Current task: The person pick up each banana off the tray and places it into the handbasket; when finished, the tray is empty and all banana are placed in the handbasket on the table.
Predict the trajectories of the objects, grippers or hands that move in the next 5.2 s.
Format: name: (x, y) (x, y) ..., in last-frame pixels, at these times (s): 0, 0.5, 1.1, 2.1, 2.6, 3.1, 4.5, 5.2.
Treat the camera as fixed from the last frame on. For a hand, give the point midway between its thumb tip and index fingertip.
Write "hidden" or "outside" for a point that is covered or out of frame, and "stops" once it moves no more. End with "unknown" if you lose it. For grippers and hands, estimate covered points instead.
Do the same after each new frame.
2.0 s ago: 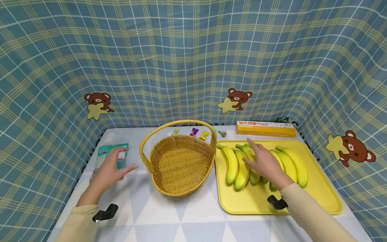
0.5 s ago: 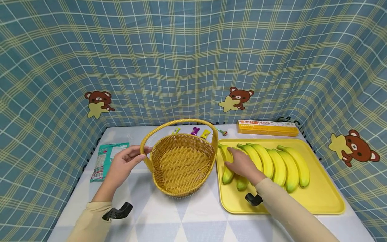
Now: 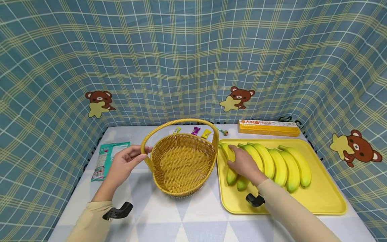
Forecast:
yellow banana: (232, 162) (241, 162) (236, 171) (186, 160) (175, 169) stops
yellow banana: (243, 180) (243, 180) (243, 180) (243, 180) (243, 180) (243, 180) (241, 165) (242, 165)
right hand: (227, 154) (236, 157) (228, 163) (179, 154) (169, 163) (171, 161) (241, 161) (238, 161)

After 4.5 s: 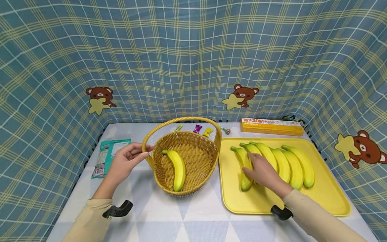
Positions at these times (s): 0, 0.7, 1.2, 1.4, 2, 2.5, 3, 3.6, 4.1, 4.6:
yellow banana: (246, 166) (247, 166) (251, 169) (236, 168) (198, 156) (190, 161) stops
yellow banana: (254, 151) (254, 151) (254, 151) (254, 151) (254, 151) (254, 151) (254, 151) (254, 151) (254, 151) (254, 162)
right hand: (244, 161) (241, 160) (242, 163) (229, 163) (191, 152) (184, 156) (184, 158) (206, 160) (248, 154) (248, 157)

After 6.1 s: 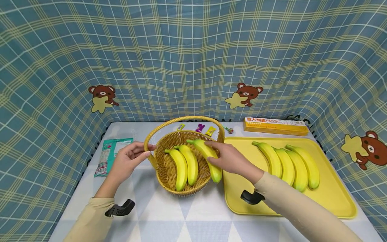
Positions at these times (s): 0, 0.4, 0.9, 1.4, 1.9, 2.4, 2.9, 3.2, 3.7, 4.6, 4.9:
yellow banana: (210, 157) (200, 153) (200, 158) (201, 159) stops
yellow banana: (275, 160) (275, 160) (275, 160) (275, 160) (275, 160) (275, 160) (269, 163) (267, 162) (261, 168) (207, 159) (191, 159)
right hand: (204, 151) (194, 146) (195, 152) (198, 154) (226, 157) (265, 152) (262, 156) (261, 155) (253, 161) (201, 153) (185, 153)

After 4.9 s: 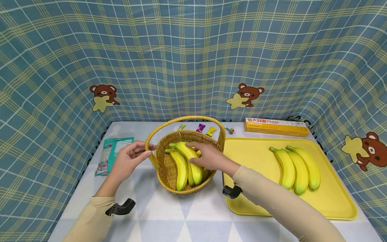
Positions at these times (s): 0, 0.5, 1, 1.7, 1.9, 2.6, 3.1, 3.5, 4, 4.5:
yellow banana: (192, 159) (178, 164) stops
yellow banana: (288, 167) (288, 167) (288, 167) (288, 167) (288, 167) (288, 167) (279, 168) (276, 168) (267, 172) (237, 168)
right hand: (186, 153) (172, 158) (179, 157) (218, 163) (235, 162) (282, 161) (274, 162) (271, 162) (261, 165) (230, 162)

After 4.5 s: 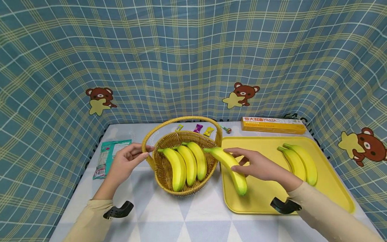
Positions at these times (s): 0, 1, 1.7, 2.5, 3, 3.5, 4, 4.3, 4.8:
yellow banana: (233, 167) (189, 159) stops
yellow banana: (298, 165) (298, 165) (298, 165) (298, 165) (298, 165) (291, 167) (284, 167) (282, 166) (274, 167)
right hand: (227, 161) (183, 151) (185, 151) (237, 157) (279, 156) (289, 162) (280, 161) (278, 160) (268, 161)

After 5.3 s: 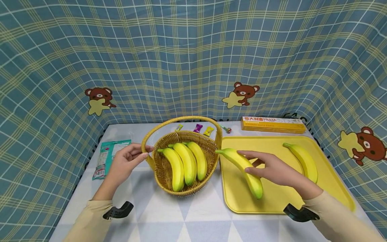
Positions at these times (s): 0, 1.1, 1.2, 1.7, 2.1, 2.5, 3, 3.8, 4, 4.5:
yellow banana: (247, 169) (199, 155) stops
yellow banana: (308, 161) (308, 161) (308, 161) (308, 161) (308, 161) (308, 161) (308, 161) (305, 158) (305, 158) (299, 155)
right hand: (240, 162) (193, 147) (192, 148) (194, 150) (210, 155) (248, 156) (290, 150) (305, 154) (303, 154) (295, 152)

